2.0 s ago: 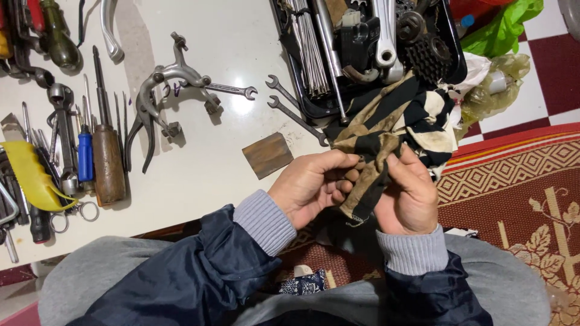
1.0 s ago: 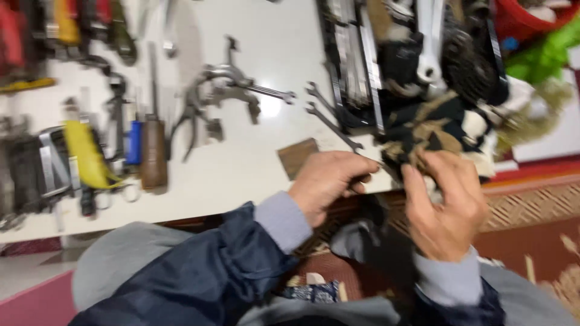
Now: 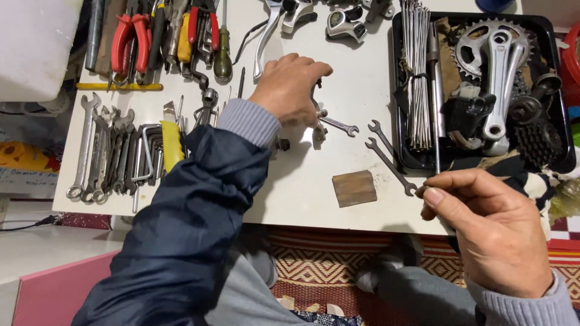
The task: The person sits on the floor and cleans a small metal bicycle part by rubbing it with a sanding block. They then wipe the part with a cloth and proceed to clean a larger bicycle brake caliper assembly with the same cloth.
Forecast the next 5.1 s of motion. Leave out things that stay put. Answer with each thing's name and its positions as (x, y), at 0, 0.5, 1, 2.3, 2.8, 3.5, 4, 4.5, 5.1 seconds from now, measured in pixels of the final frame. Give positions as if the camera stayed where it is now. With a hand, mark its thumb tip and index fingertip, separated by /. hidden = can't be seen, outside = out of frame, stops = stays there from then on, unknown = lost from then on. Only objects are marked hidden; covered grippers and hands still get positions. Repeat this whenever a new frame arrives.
silver bicycle brake caliper: (317, 113) (314, 112) (304, 103) (335, 163) (332, 159) (339, 159) (338, 157) (345, 159) (351, 160)
small metal nut: (420, 192) (410, 194) (396, 188) (362, 164) (351, 160) (354, 158) hidden hidden hidden
left hand: (319, 127)/(329, 70) (319, 119)/(330, 93) (309, 114)/(333, 89) (343, 172)/(350, 140) (337, 166)/(343, 133) (338, 165)/(347, 134) (336, 167)/(344, 133) (341, 168)/(351, 135) (346, 167)/(356, 136)
right hand: (429, 193)/(428, 184) (417, 197)/(416, 188) (403, 191)/(399, 187) (367, 164)/(372, 154) (356, 156)/(356, 149) (359, 150)/(358, 153) (370, 146)/(372, 144) (366, 152)/(367, 150) (367, 150)/(366, 157)

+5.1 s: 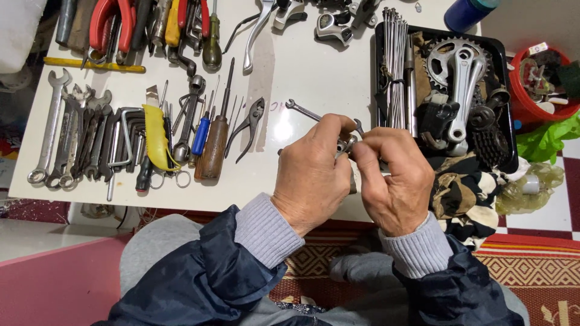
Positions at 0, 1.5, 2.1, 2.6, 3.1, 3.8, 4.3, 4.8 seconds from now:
tan and black striped cloth: (455, 187) (455, 187) (455, 187) (455, 187) (455, 187) (435, 205) (553, 195) outside
silver bicycle brake caliper: (347, 145) (350, 147) (351, 147) (332, 133) (302, 132) (322, 151) stops
left hand: (337, 155)/(348, 125) (337, 157)/(352, 130) (338, 157)/(355, 130) (327, 136)/(334, 110) (303, 141)/(313, 110) (323, 156)/(334, 121) (342, 166)/(335, 127) (344, 153)/(335, 131)
right hand: (359, 139)/(357, 145) (357, 146)/(359, 147) (362, 144)/(360, 151) (402, 129)/(402, 117) (371, 154)/(371, 150) (446, 203)/(455, 182) outside outside

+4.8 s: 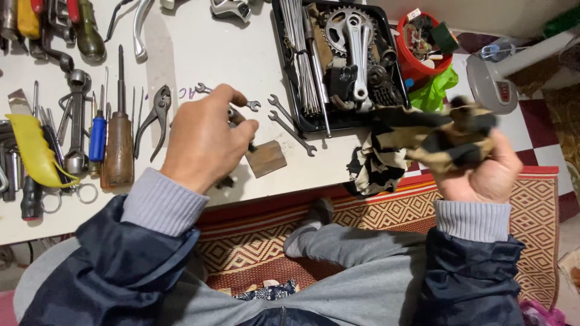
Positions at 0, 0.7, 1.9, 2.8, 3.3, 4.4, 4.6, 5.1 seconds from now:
tan and black striped cloth: (444, 134) (373, 154) (426, 137) (544, 95) (557, 92) (485, 139) (451, 149) (352, 161)
long dark open-end wrench: (292, 133) (292, 133) (292, 133) (292, 133) (292, 133) (292, 133) (290, 122) (271, 113)
black tray of bicycle parts: (340, 65) (340, 65) (347, 59) (358, 65) (350, 58) (352, 66) stops
left hand: (257, 123)/(243, 103) (248, 110)/(231, 85) (400, 119)/(403, 94) (425, 96)/(423, 66) (400, 103)/(402, 91) (341, 141)/(338, 137) (321, 150)/(316, 151) (308, 143)/(306, 144)
right hand: (481, 130)/(471, 103) (367, 144)/(378, 137) (400, 146)/(398, 148) (539, 118)/(546, 114) (540, 113)/(553, 109) (467, 127)/(492, 115) (439, 131)/(454, 123) (334, 172)/(339, 158)

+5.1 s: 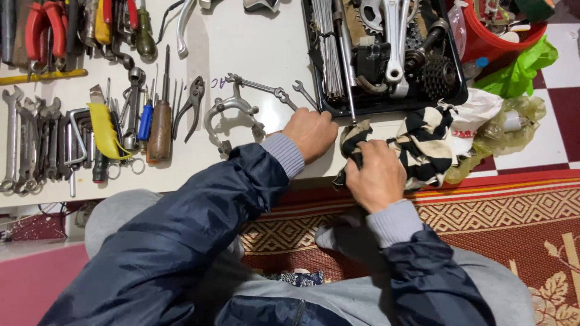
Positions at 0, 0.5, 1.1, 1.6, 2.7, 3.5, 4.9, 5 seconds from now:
tan and black striped cloth: (353, 147) (337, 139) (341, 143) (335, 138) (276, 154) (278, 142) (289, 58) (290, 65)
brown sanding block: (277, 139) (277, 139) (277, 139) (277, 139) (259, 129) (230, 46) stops
long dark open-end wrench: (288, 101) (306, 125) (302, 123) (302, 122) (277, 86) (270, 47) hidden hidden
short grey open-end wrench: (306, 95) (306, 95) (306, 95) (306, 95) (272, 73) (222, 42) stops
left hand: (327, 131)/(325, 132) (302, 102)/(303, 100) (300, 101)/(301, 97) (291, 112)/(291, 103) (260, 68)/(267, 68) (251, 62)/(254, 49) (281, 64)/(282, 53) (290, 77)/(291, 61)
right hand: (351, 161)/(359, 147) (339, 151)/(345, 137) (341, 161)/(346, 145) (337, 156)/(339, 137) (291, 165)/(275, 153) (314, 166)/(288, 141) (278, 54)/(280, 38) (277, 57)/(290, 41)

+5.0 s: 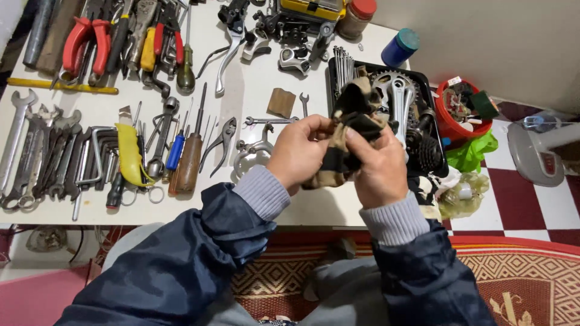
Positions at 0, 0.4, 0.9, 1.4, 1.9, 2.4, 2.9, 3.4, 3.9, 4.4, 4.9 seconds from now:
tan and black striped cloth: (346, 134) (392, 120) (398, 133) (350, 154) (344, 151) (330, 165) (340, 154) (346, 152) (356, 146) (350, 166) (354, 188)
silver bicycle brake caliper: (256, 149) (256, 149) (256, 149) (264, 150) (281, 138) (320, 144) (328, 141) (331, 136) (328, 142) (341, 145) (325, 146)
long dark open-end wrench: hidden (277, 101) (267, 123) stops
left hand: (339, 142)/(343, 130) (258, 117)/(268, 107) (242, 121)/(254, 122) (277, 162)/(258, 131) (282, 144)/(284, 132) (313, 164)/(307, 151) (323, 162)/(321, 147) (326, 156)/(325, 135) (322, 159)/(318, 142) (330, 161)/(333, 139) (339, 162)/(341, 141)
right hand: (343, 129)/(354, 118) (409, 112)/(411, 103) (421, 123)/(418, 106) (366, 140)/(363, 132) (359, 139)/(358, 128) (333, 149)/(334, 146) (344, 153)/(338, 146) (346, 154)/(350, 135) (374, 132)/(377, 123) (353, 142)/(357, 137) (363, 169)/(355, 152)

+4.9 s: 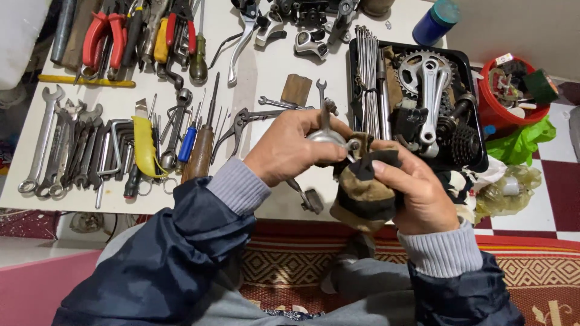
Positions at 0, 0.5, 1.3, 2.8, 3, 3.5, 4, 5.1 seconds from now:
tan and black striped cloth: (365, 186) (369, 188) (389, 162) (389, 179) (387, 175) (388, 165) (386, 163) (390, 156)
silver bicycle brake caliper: (324, 140) (332, 135) (335, 122) (348, 145) (349, 144) (349, 147) (338, 148) (340, 151)
left hand: (345, 157)/(350, 133) (307, 107)/(323, 115) (311, 112)/(336, 100) (336, 109)/(357, 142) (335, 110)/(357, 141) (340, 113)/(359, 152) (359, 127)/(351, 157) (390, 149)/(376, 177)
right hand: (375, 164)/(368, 145) (381, 165)/(383, 153) (406, 149)/(421, 136) (400, 166)/(396, 145) (387, 177)/(397, 147) (410, 157)/(417, 143) (415, 137)/(419, 131) (403, 144)/(416, 125)

